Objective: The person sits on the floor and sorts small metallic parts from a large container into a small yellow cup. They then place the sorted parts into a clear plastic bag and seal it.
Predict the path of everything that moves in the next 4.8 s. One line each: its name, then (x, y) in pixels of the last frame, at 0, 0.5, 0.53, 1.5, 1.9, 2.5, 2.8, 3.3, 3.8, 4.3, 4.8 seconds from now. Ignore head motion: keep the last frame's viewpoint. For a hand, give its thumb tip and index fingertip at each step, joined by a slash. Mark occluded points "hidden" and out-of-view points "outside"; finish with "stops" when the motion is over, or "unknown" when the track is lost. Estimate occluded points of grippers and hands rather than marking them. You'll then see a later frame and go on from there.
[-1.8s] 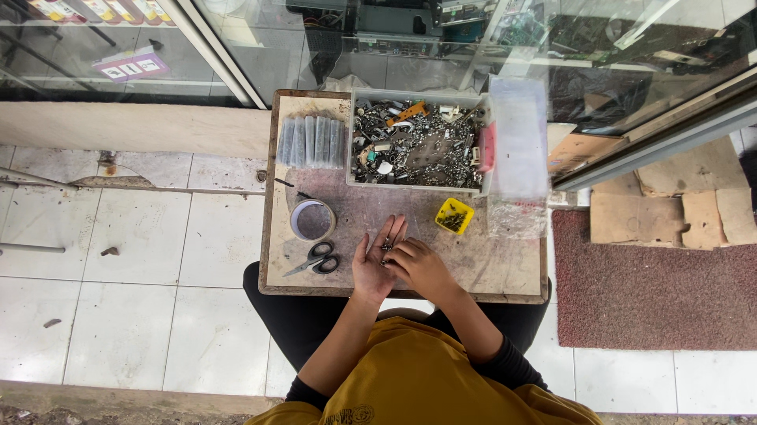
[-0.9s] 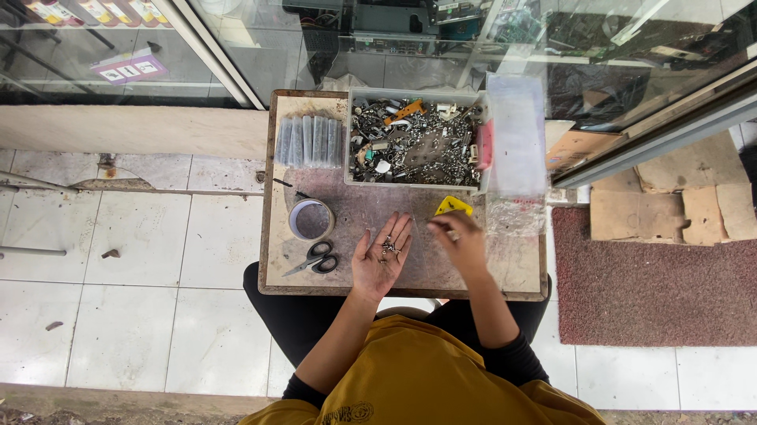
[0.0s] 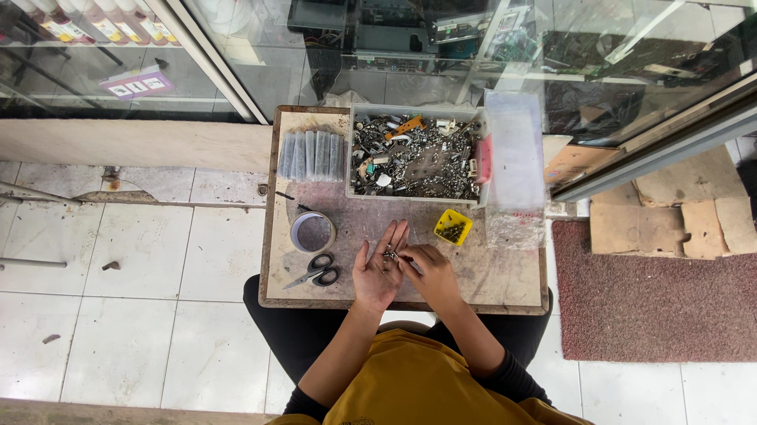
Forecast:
left hand: (365, 244)/(395, 222) (365, 243)/(396, 223) (364, 243)/(395, 223) (368, 243)/(398, 224) (377, 245)/(394, 227) (412, 174)/(419, 196) (444, 175)/(444, 156) (403, 304)/(401, 280) (399, 294)/(395, 293) (396, 285)/(392, 280) (390, 272)/(393, 269)
right hand: (402, 258)/(399, 253) (420, 244)/(417, 241) (429, 238)/(426, 235) (398, 263)/(400, 255) (433, 243)/(435, 235) (492, 230)/(482, 224) (474, 237)/(475, 224) (400, 291)/(399, 256) (401, 278)/(395, 261) (406, 275)/(397, 263) (403, 267)/(403, 267)

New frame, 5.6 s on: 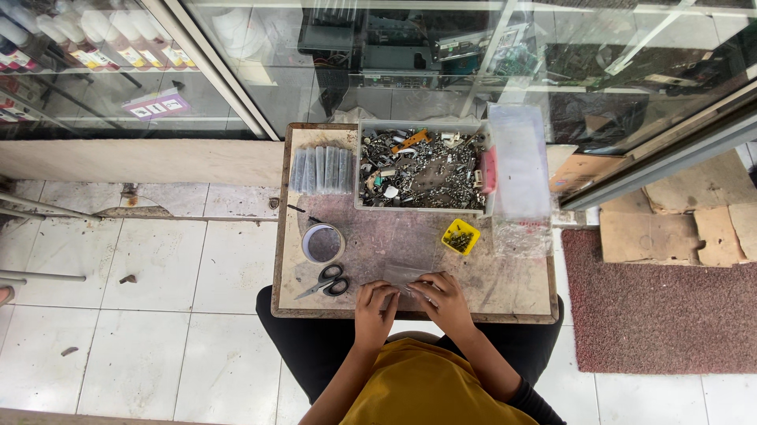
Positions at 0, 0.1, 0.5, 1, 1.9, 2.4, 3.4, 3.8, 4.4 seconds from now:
small yellow plastic cup: (460, 236) (460, 236) (460, 236) (460, 236) (460, 236) (458, 237) (447, 287) (445, 282) (435, 264)
clear plastic bag: (405, 274) (403, 272) (405, 277) (408, 283) (406, 278) (413, 270) (408, 257) (400, 252) (394, 245)
left hand: (395, 293)/(398, 293) (394, 293)/(397, 293) (395, 304)/(397, 298) (398, 309)/(400, 305) (390, 301)/(406, 280) (415, 286)/(422, 280) (428, 272)/(438, 262) (427, 271)/(436, 259) (419, 257)/(426, 243)
right hand: (413, 292)/(409, 286) (417, 289)/(411, 282) (423, 289)/(413, 284) (425, 292)/(422, 283) (424, 291)/(416, 280) (444, 251)/(460, 224) (441, 306)/(458, 253) (437, 300)/(451, 245) (435, 280)/(419, 229)

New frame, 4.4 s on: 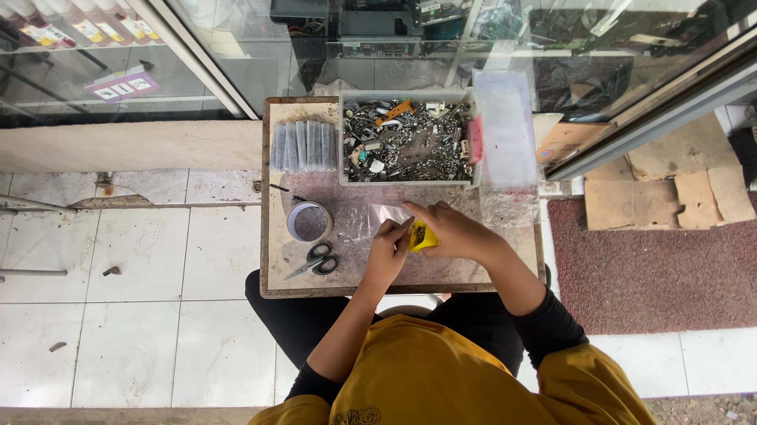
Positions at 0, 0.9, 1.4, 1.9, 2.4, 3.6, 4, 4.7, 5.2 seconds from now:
small yellow plastic cup: (422, 236) (423, 225) (416, 211) (454, 208) (460, 211) stops
clear plastic bag: (381, 221) (395, 213) (401, 216) (401, 218) (404, 220) (401, 207) (402, 213) (409, 222) (406, 231)
left hand: (406, 231)/(413, 217) (410, 217)/(415, 207) (402, 217)/(407, 203) (381, 217)/(385, 203) (390, 218)/(383, 194) (379, 219)/(387, 216) (382, 224)/(390, 221) (388, 241)/(392, 240) (399, 240)/(401, 236)
right hand: (423, 252)/(405, 202) (424, 240)/(420, 205) (426, 226)/(391, 179) (452, 224)/(457, 198) (413, 227)/(399, 203) (420, 217)/(418, 212) (419, 221)/(415, 215) (422, 222)/(414, 216) (412, 239)/(405, 231)

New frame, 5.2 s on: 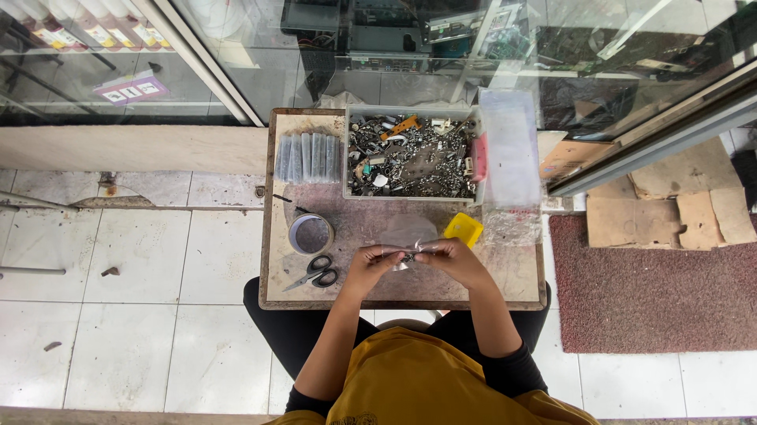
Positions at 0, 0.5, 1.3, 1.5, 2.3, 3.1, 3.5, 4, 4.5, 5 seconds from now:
clear plastic bag: (409, 247) (406, 246) (406, 256) (402, 261) (397, 259) (416, 250) (416, 253) (414, 240) (420, 248) (394, 224)
left hand: (402, 255)/(404, 251) (402, 261)/(407, 256) (393, 257)/(396, 248) (397, 267)/(400, 248) (400, 268)/(403, 254) (409, 274)/(412, 268) (410, 279)/(412, 276) (399, 279)/(400, 276) (405, 284)/(407, 282) (399, 263)/(400, 262)
right hand: (415, 255)/(409, 247) (418, 259)/(413, 252) (417, 257)/(410, 245) (421, 260)/(413, 255) (410, 252)/(402, 249) (412, 227)/(411, 221) (417, 222)/(413, 218) (444, 202)/(438, 193) (414, 232)/(411, 198) (418, 248)/(437, 209)

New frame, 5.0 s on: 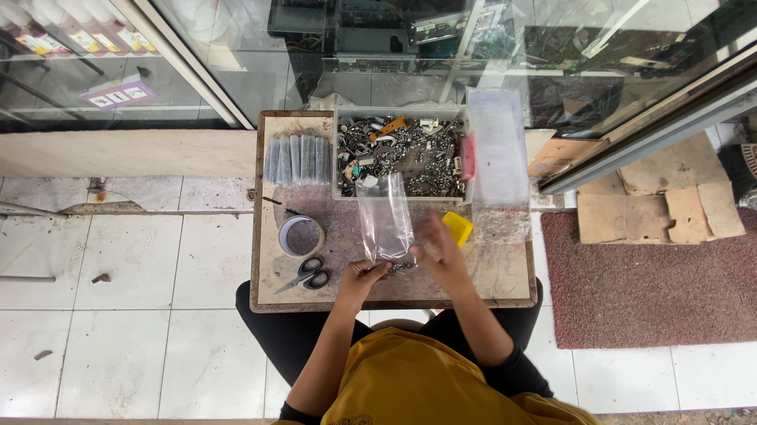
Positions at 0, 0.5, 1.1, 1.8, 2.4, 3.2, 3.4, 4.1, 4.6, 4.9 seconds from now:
clear plastic bag: (386, 224) (393, 232) (387, 229) (386, 238) (386, 238) (389, 239) (389, 239) (393, 238) stops
left hand: (392, 263)/(393, 261) (382, 262)/(377, 267) (372, 256)/(361, 240) (378, 267)/(378, 266) (376, 263)/(373, 266) (382, 267)/(379, 263) (380, 264)/(379, 264) (372, 255)/(369, 263) (389, 261)/(390, 260) (382, 257)/(380, 259)
right hand: (410, 248)/(428, 208) (404, 256)/(403, 253) (390, 277)/(389, 260) (405, 265)/(405, 260) (392, 273)/(391, 271) (395, 263)/(395, 258) (403, 264)/(402, 257) (411, 259)/(407, 255) (402, 266)/(402, 259) (411, 258)/(409, 254)

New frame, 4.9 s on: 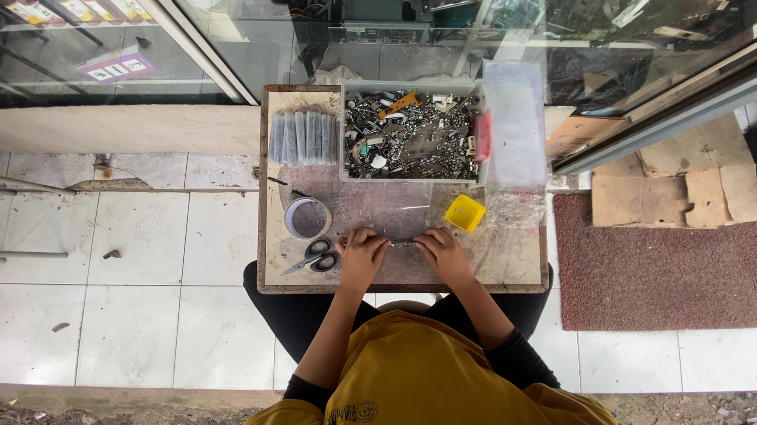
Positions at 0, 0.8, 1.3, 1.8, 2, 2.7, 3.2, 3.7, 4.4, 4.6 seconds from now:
left hand: (388, 241)/(386, 244) (397, 250)/(392, 239) (393, 247)/(390, 237) (395, 249)/(391, 239) (395, 245)/(389, 237) (379, 239)/(394, 216) (392, 242)/(392, 232) (398, 231)/(393, 221) (396, 240)/(391, 238) (399, 243)/(393, 237)
right hand: (417, 243)/(416, 239) (404, 246)/(406, 239) (419, 248)/(420, 232) (415, 243)/(415, 236) (418, 240)/(418, 231) (400, 244)/(400, 234) (416, 237)/(414, 232) (414, 245)/(415, 238) (417, 242)/(414, 236) (415, 235)/(413, 233)

